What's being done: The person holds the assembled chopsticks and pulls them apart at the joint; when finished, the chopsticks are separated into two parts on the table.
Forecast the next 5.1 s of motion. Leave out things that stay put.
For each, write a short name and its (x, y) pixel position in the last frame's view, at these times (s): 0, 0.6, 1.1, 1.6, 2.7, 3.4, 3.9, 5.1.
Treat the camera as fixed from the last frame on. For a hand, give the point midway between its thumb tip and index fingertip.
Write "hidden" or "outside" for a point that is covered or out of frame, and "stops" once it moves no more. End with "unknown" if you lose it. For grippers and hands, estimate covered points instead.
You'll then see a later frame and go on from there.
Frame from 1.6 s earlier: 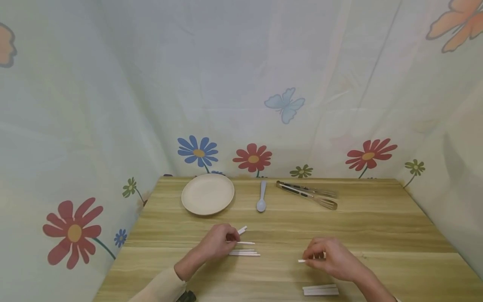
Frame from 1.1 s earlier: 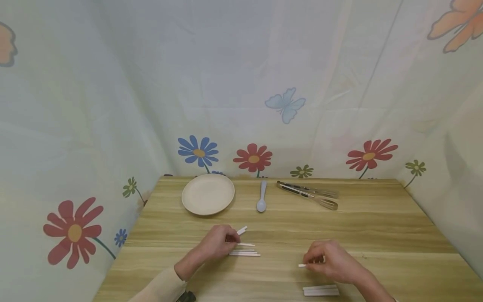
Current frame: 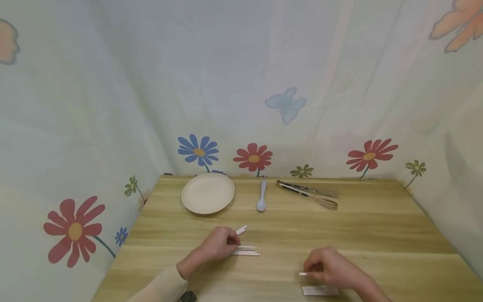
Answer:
white chopstick handle half: (312, 273) (314, 278) (314, 280) stops
left hand: (233, 243) (232, 244) (232, 246) (232, 245) (232, 246) (232, 245) (231, 245) (223, 238)
right hand: (299, 271) (300, 276) (301, 278) stops

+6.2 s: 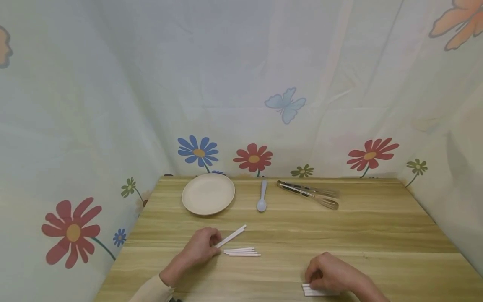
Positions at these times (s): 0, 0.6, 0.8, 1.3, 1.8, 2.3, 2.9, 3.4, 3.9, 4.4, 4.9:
white chopstick with tip section: (231, 237) (231, 237) (230, 237) (228, 237) (229, 236) (233, 234) (240, 232) (247, 233) (253, 234) (260, 236) (263, 240)
left hand: (217, 243) (216, 244) (215, 243) (213, 242) (214, 239) (218, 234) (224, 232) (231, 232) (237, 232) (244, 234) (248, 235)
right hand: (304, 282) (302, 281) (302, 282) (302, 282) (299, 277) (295, 265) (291, 255) (285, 246) (280, 238) (274, 235) (271, 236)

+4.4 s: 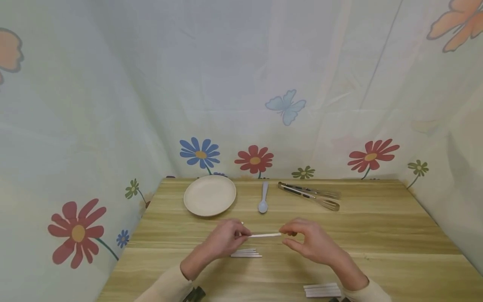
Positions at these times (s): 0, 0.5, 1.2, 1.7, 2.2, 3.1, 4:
white chopstick with tip section: (261, 236) (264, 239) (264, 239) (264, 243) (229, 230) (239, 238) (240, 243)
white chopstick handle half: hidden hidden hidden hidden (314, 233) (307, 249) (311, 258)
left hand: (246, 234) (249, 235) (254, 235) (254, 240) (226, 230) (236, 237) (236, 241)
right hand: (275, 235) (272, 236) (269, 236) (268, 240) (306, 233) (300, 247) (303, 256)

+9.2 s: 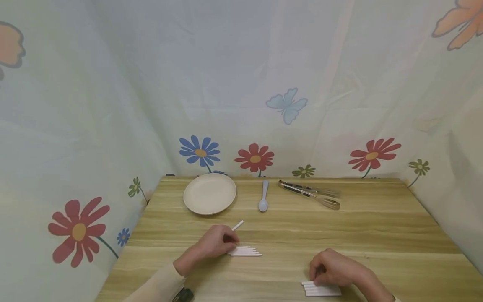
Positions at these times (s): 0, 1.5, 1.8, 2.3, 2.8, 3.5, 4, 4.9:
white chopstick with tip section: (235, 227) (235, 227) (235, 227) (235, 227) (227, 236) (228, 237) (231, 236) (245, 242)
left hand: (232, 241) (218, 237) (216, 239) (216, 241) (215, 242) (215, 242) (216, 238) (226, 234)
right hand: (307, 279) (308, 279) (308, 279) (308, 279) (308, 279) (308, 279) (306, 276) (296, 257)

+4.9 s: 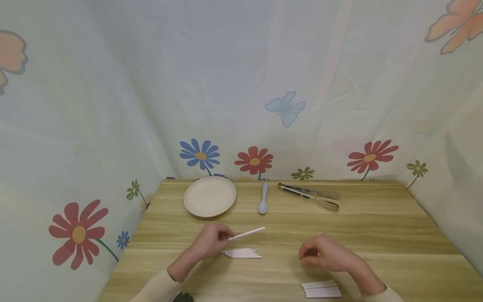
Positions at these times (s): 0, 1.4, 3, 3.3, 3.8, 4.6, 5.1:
white chopstick with tip section: (245, 234) (262, 237) (229, 232) (240, 236) (240, 239) (241, 244) (240, 245)
white chopstick handle half: hidden hidden (313, 230) (306, 241) (306, 248) (308, 264) (312, 274)
left hand: (226, 236) (241, 236) (227, 230) (236, 235) (237, 236) (238, 241) (237, 241)
right hand: (296, 258) (281, 238) (302, 229) (298, 238) (298, 246) (300, 261) (306, 271)

